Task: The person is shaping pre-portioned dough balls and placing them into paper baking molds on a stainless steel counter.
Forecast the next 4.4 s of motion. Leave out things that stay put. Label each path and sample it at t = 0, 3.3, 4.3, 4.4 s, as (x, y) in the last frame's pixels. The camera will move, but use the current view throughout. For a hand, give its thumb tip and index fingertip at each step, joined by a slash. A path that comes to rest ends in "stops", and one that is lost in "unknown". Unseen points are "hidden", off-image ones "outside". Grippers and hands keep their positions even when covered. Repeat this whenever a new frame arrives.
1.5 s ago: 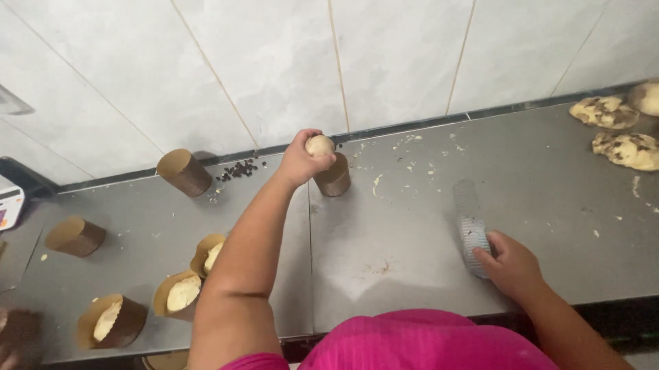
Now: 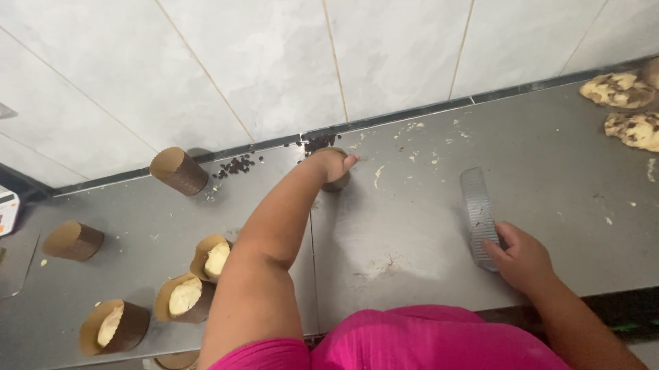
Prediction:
ridged metal dough scraper: (479, 219) (535, 225) (513, 215) (513, 214)
brown paper baking mold: (335, 173) (140, 267) stops
chocolate chip dough ball: (634, 131) (530, 152) (421, 225) (421, 225)
left hand: (358, 154)/(344, 164) (340, 296)/(324, 277) (334, 298)/(333, 286) (349, 290)/(349, 277)
right hand: (485, 241)/(483, 230) (524, 166)/(519, 142) (501, 229)/(526, 201) (501, 225)/(519, 209)

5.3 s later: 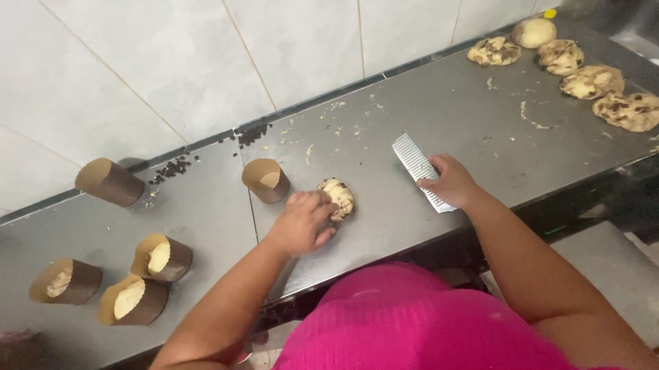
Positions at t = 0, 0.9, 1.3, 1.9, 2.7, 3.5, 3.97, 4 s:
ridged metal dough scraper: (422, 173) (297, 194) (349, 171) (278, 209) (294, 208) (394, 187) (404, 184) (406, 181)
chocolate chip dough ball: (336, 199) (336, 199) (342, 197) (304, 213) (309, 221) (331, 205) (327, 190) (328, 188)
left hand: (335, 232)/(335, 209) (304, 251)/(296, 241) (308, 254)/(303, 245) (309, 237)/(295, 214) (305, 213)/(288, 199) (362, 202)/(340, 198) (330, 179)/(323, 174) (331, 182)/(327, 180)
right hand: (417, 180)/(424, 166) (307, 174)/(307, 177) (377, 166)/(378, 169) (311, 222)/(320, 219) (324, 209)/(322, 201) (399, 192)/(395, 180) (403, 190)/(403, 172) (405, 190)/(406, 169)

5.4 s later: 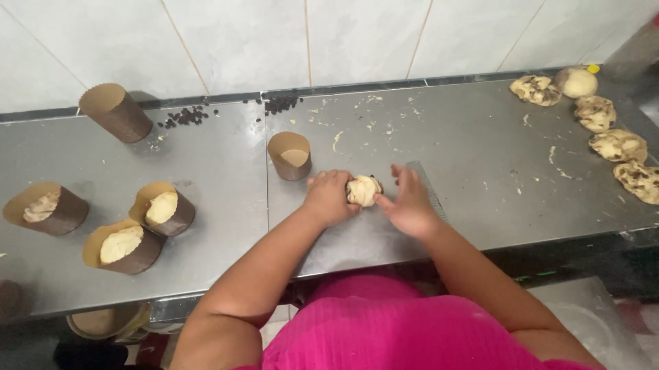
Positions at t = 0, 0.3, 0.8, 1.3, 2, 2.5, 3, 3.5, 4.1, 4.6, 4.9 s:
ridged metal dough scraper: (427, 191) (427, 191) (427, 191) (427, 191) (427, 191) (400, 200) (303, 246) (349, 199) (334, 215) (354, 176) (296, 210)
chocolate chip dough ball: (362, 190) (347, 195) (354, 205) (355, 193) (347, 220) (342, 222) (341, 226) (370, 210) (346, 217) (341, 212) (339, 210)
left hand: (360, 209)/(350, 182) (350, 224)/(337, 196) (359, 249)/(351, 203) (364, 209)/(342, 193) (356, 257)/(334, 201) (321, 241)/(303, 205) (290, 234)/(270, 221) (316, 235)/(304, 225) (338, 260)/(339, 218) (348, 237)/(337, 184) (297, 233)/(277, 209)
right hand: (375, 197)/(395, 169) (337, 200)/(351, 170) (345, 227)/(355, 204) (353, 194)/(368, 179) (355, 215)/(362, 175) (399, 212)/(409, 190) (317, 224)/(314, 226) (382, 194)/(383, 196) (354, 209)/(363, 208) (388, 169)/(385, 170) (336, 174)/(328, 178)

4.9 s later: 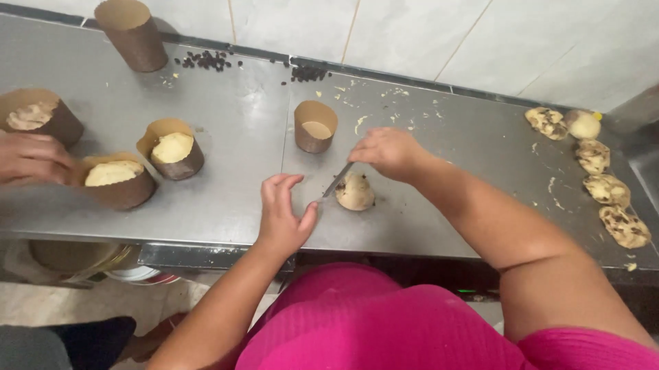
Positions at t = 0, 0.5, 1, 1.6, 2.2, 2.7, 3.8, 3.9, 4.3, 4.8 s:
ridged metal dough scraper: (339, 178) (365, 179) (354, 193) (427, 174) (393, 182) (327, 181) (352, 182) (368, 184) (365, 188) (324, 213)
chocolate chip dough ball: (355, 191) (376, 195) (361, 217) (375, 192) (369, 197) (334, 200) (352, 208) (358, 209) (347, 217) (317, 195)
left hand: (314, 205)/(301, 176) (332, 223)/(333, 205) (350, 252)/(370, 225) (389, 198)/(385, 177) (361, 192)/(348, 177) (323, 236)/(321, 175) (351, 250)/(337, 193) (359, 250)/(351, 186) (341, 251)/(310, 201) (317, 220)/(284, 173)
right hand: (362, 155)/(352, 157) (392, 182)/(384, 183) (374, 207)/(367, 206) (434, 184)/(433, 177) (384, 203)/(388, 206) (351, 200)/(340, 191) (356, 190)/(357, 192) (375, 194)/(373, 198) (370, 218)/(372, 220) (317, 209)/(308, 199)

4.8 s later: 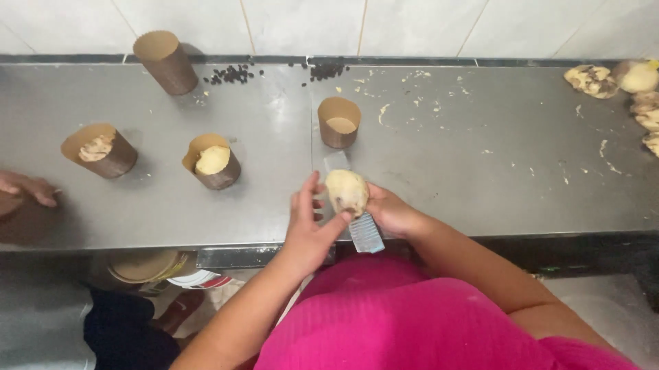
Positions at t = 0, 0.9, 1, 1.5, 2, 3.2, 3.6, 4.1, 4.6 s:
ridged metal dough scraper: (355, 209) (475, 169) (478, 169) (476, 170) (476, 170) (471, 169) (470, 173) (469, 172) (506, 153)
brown paper baking mold: (339, 122) (339, 122) (339, 122) (339, 122) (343, 121) (224, 221) (144, 176) hidden hidden
chocolate chip dough ball: (347, 192) (362, 91) (362, 98) (354, 111) (361, 110) hidden (140, 154) hidden hidden
stack of brown paper molds: (166, 63) (166, 63) (166, 63) (166, 63) (166, 63) (166, 63) (166, 63) (166, 58) (286, 114)
left hand: (350, 215)/(314, 175) (351, 120)/(349, 89) (349, 127)/(348, 98) (337, 139)/(340, 123) (344, 110)/(338, 105) (216, 222)/(215, 219) (177, 195)/(156, 188) (169, 79)/(165, 72) (278, 97)/(274, 105)
right hand: (349, 206)/(339, 196) (464, 178)/(460, 171) (467, 180)/(462, 171) (470, 185)/(466, 172) (468, 184)/(467, 170) (471, 179)/(469, 179) (470, 183)/(468, 178) (471, 182)/(468, 177) (398, 185)/(432, 130)

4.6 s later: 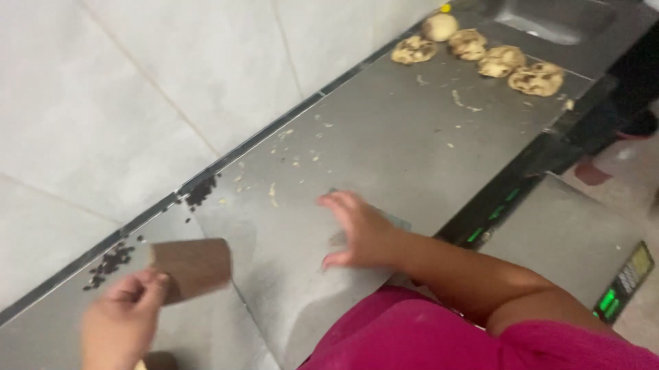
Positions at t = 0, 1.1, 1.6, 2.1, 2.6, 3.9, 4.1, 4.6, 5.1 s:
stack of brown paper molds: (188, 269) (365, 276) (380, 250) (395, 220) (385, 229) (411, 217) (409, 216) (392, 223) (390, 235)
brown paper baking mold: hidden hidden (337, 262) (251, 211) (291, 190) stops
left hand: (160, 279)/(163, 286) (355, 293)/(349, 300) (320, 257)/(319, 256) (283, 232)/(273, 206) (375, 253)/(369, 245) (288, 203)/(285, 200) (337, 214)/(327, 189) (376, 243)/(374, 237) (380, 260)/(377, 253)
right hand: (326, 268)/(319, 201) (401, 295)/(364, 245) (405, 276)/(369, 227) (411, 254)/(394, 194) (403, 263)/(379, 202) (428, 252)/(408, 190) (425, 252)/(409, 191) (410, 262)/(384, 197) (410, 271)/(377, 208)

